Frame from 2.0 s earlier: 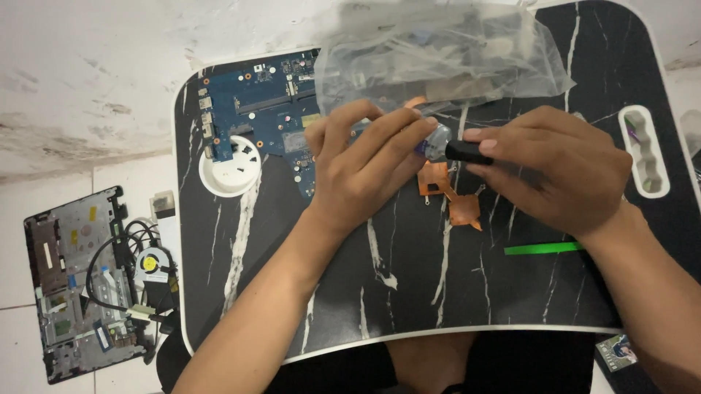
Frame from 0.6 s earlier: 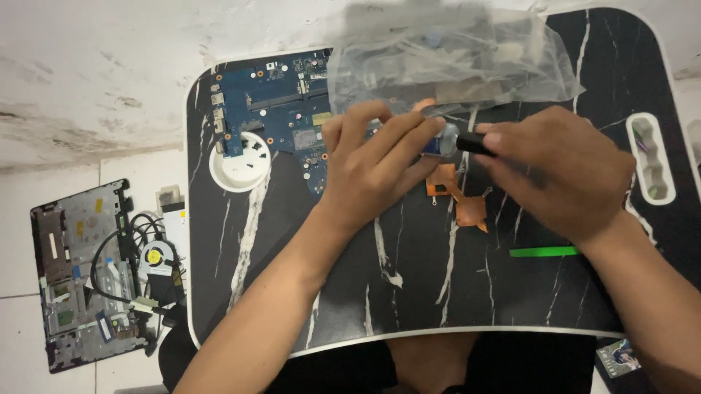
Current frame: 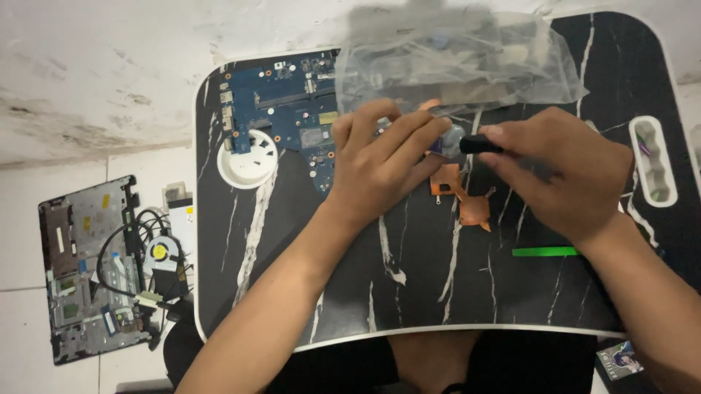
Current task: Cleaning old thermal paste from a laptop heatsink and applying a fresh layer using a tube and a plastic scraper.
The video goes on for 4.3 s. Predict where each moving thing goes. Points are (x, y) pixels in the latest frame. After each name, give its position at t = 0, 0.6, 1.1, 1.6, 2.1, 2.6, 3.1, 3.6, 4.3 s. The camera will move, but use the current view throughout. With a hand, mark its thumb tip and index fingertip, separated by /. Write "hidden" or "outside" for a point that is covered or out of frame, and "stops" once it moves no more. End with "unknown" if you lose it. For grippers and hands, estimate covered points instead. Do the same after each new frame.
small clear bottle with blue label: (447, 142) (446, 142) (448, 142) (448, 140) (448, 128) (456, 139) stops
black cap with applicator brush: (481, 144) (474, 148) (472, 148) (470, 144) (540, 156) (494, 189) (488, 190) (488, 185) (478, 203)
left hand: (451, 137)/(443, 124) (442, 134)/(444, 124) (448, 138)/(444, 125) (446, 135)/(443, 121) (453, 144)/(451, 108) (458, 153)/(451, 125) (442, 218)/(436, 167) (438, 207)/(435, 157) (439, 207)/(434, 156)
right hand: (483, 155)/(492, 135) (475, 158)/(481, 138) (475, 153)/(479, 138) (480, 154)/(476, 145) (546, 167)/(572, 139) (501, 194)/(505, 173) (496, 195)/(496, 175) (496, 193)/(496, 172) (487, 213)/(478, 189)

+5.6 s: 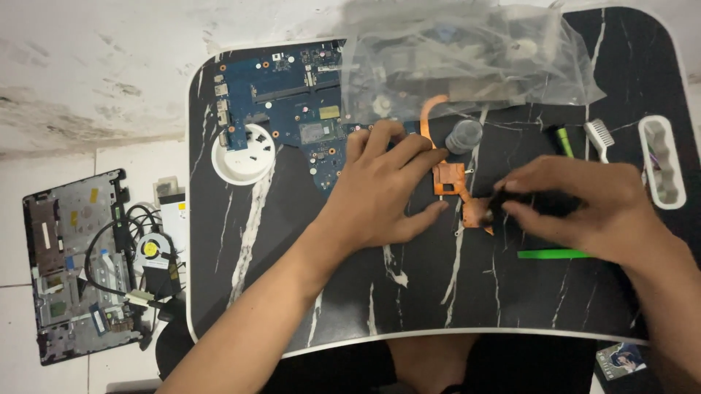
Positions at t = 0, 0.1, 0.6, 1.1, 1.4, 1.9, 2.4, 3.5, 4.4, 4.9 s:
black cap with applicator brush: (498, 200) (503, 193) (504, 197) (490, 195) (485, 192) (493, 192) (523, 180) (562, 190) hidden hidden
right hand: (512, 213)/(511, 183) (515, 206)/(514, 180) (520, 213)/(517, 185) (506, 211)/(501, 188) (500, 205)/(496, 185) (506, 206)/(506, 183) (525, 191)/(539, 170) (571, 184)/(548, 171) (614, 161)/(595, 138) (606, 161)/(591, 138)

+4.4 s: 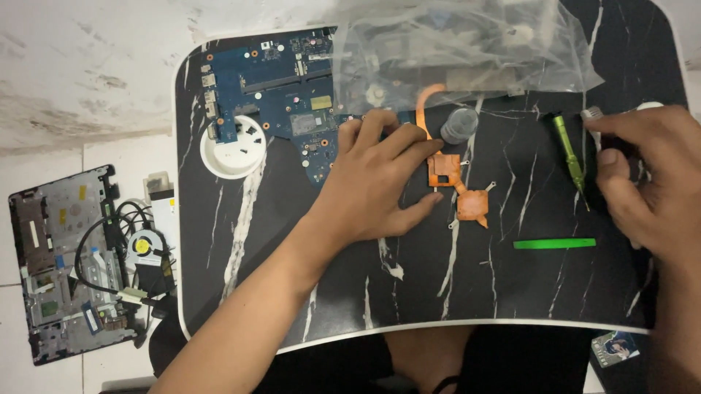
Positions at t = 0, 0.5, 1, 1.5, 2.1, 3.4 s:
black cap with applicator brush: hidden hidden hidden (531, 192) (528, 197) (517, 188)
right hand: (611, 148)/(591, 125) (602, 148)/(587, 126) (592, 146)/(571, 135) (533, 201)/(482, 199) (526, 211)/(468, 207) (526, 197)/(466, 192)

